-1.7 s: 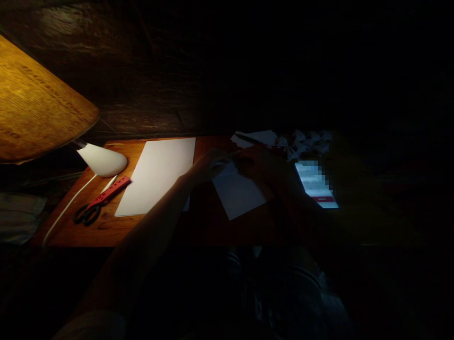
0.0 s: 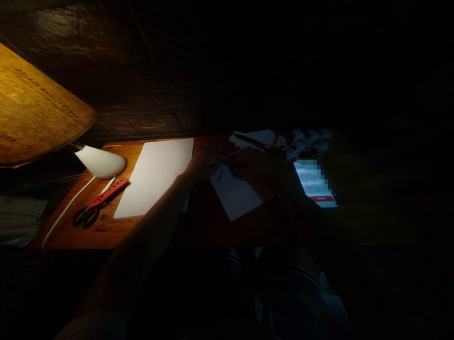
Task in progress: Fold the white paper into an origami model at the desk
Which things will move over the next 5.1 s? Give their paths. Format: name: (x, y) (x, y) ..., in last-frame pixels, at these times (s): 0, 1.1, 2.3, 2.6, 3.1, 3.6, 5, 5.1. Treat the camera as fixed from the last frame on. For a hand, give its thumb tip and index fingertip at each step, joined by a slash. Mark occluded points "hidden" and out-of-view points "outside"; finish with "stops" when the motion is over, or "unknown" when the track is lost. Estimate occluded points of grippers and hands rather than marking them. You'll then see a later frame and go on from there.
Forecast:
left hand: (220, 163)/(227, 162) (221, 168)/(227, 160) (219, 169)/(220, 175) (217, 173)/(218, 179) (216, 174)/(218, 180) (220, 167)/(225, 163) stops
right hand: (235, 170)/(231, 169) (232, 169)/(226, 159) (233, 169)/(227, 157) (234, 168)/(229, 158) (233, 168)/(227, 159) (232, 169)/(229, 155) (232, 169)/(225, 158) (232, 169)/(224, 159)

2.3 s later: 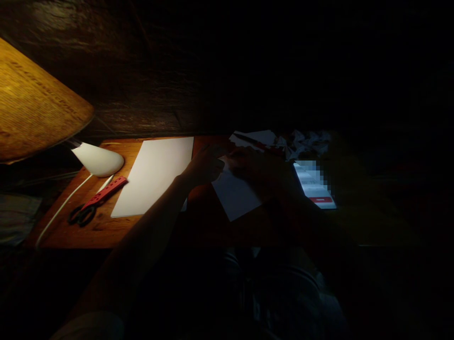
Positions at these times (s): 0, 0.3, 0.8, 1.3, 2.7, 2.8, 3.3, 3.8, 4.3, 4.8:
left hand: (219, 169)/(220, 174) (216, 173)/(217, 179) (215, 174)/(217, 180) (220, 167)/(225, 162) (221, 167)/(227, 163) (218, 166)/(225, 165) (217, 168)/(216, 175) (216, 175)/(215, 180) (229, 179)/(231, 153) (217, 161)/(224, 147)
right hand: (233, 169)/(226, 157) (233, 167)/(229, 158) (233, 167)/(227, 159) (232, 169)/(228, 155) (232, 169)/(225, 158) (232, 169)/(224, 159) (232, 167)/(226, 157) (231, 168)/(225, 158) (230, 169)/(228, 155) (241, 155)/(233, 153)

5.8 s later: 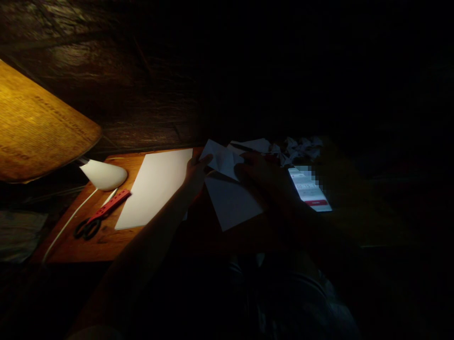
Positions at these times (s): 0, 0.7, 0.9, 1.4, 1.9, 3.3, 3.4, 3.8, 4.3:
left hand: (214, 155)/(211, 156) (223, 163)/(220, 165) (222, 162)/(217, 167) (221, 160)/(219, 164) (218, 163)/(217, 161) (227, 167)/(223, 168) stops
right hand: (239, 167)/(234, 165) (234, 160)/(239, 165) (235, 159)/(238, 164) (234, 159)/(235, 162) (235, 163)/(233, 159) (227, 165)/(235, 165) (227, 165)/(235, 164) (229, 162)/(236, 163) (226, 166)/(233, 164)

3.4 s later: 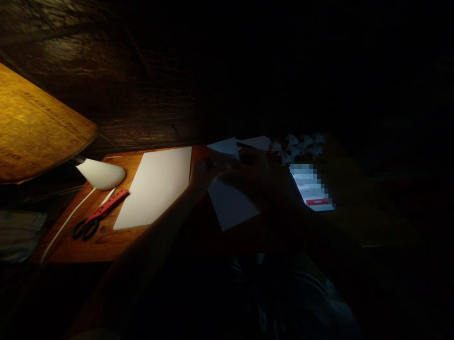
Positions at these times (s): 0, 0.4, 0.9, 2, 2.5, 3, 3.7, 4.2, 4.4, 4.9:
small folded white origami paper: (225, 153) (224, 153) (225, 154) (224, 155) (220, 159) (221, 164) (225, 167) (226, 176) stops
left hand: (227, 165)/(222, 168) (226, 164)/(221, 169) (225, 164)/(222, 168) (228, 168)/(225, 169) (225, 164)/(219, 162) (224, 162)/(218, 163) (233, 175)/(226, 171) (227, 165)/(221, 170) stops

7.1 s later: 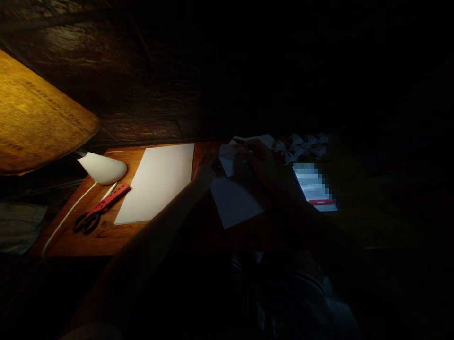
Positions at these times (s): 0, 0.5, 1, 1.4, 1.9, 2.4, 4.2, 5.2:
small folded white origami paper: (233, 160) (229, 161) (228, 172) (224, 169) (229, 173) (223, 160) (227, 155) (226, 155)
left hand: (217, 147)/(219, 156) (225, 159)/(222, 160) (216, 147)/(221, 159) (222, 155)/(218, 164) (228, 160)/(224, 165) (226, 159)/(220, 157) (219, 150)/(214, 153) (222, 158)/(215, 153)
right hand: (241, 150)/(242, 149) (239, 160)/(241, 146) (239, 160)/(231, 157) (232, 160)/(229, 161) (231, 161)/(233, 165) (237, 160)/(241, 157) (243, 151)/(248, 155) (243, 154)/(245, 152)

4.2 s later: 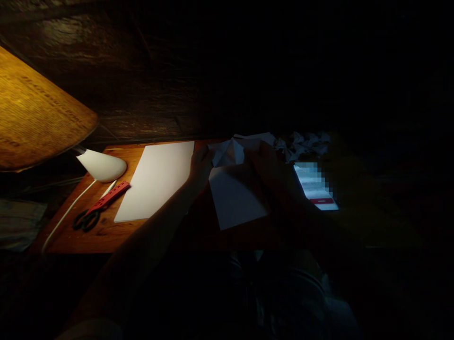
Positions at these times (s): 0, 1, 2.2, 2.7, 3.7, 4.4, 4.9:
small folded white origami paper: (228, 153) (226, 153) (229, 153) (235, 165) (230, 171) (240, 151) (228, 161)
left hand: (219, 148)/(215, 151) (223, 156)/(216, 151) (221, 156)/(216, 155) (222, 158)/(225, 156) (221, 173)/(227, 171) (232, 168)/(222, 164) (223, 160)/(219, 157)
right hand: (244, 149)/(248, 153) (243, 152)/(245, 150) (243, 148)/(242, 144) (242, 154)/(238, 158) (243, 172)/(235, 168) (235, 158)/(236, 153) (230, 163)/(234, 149)

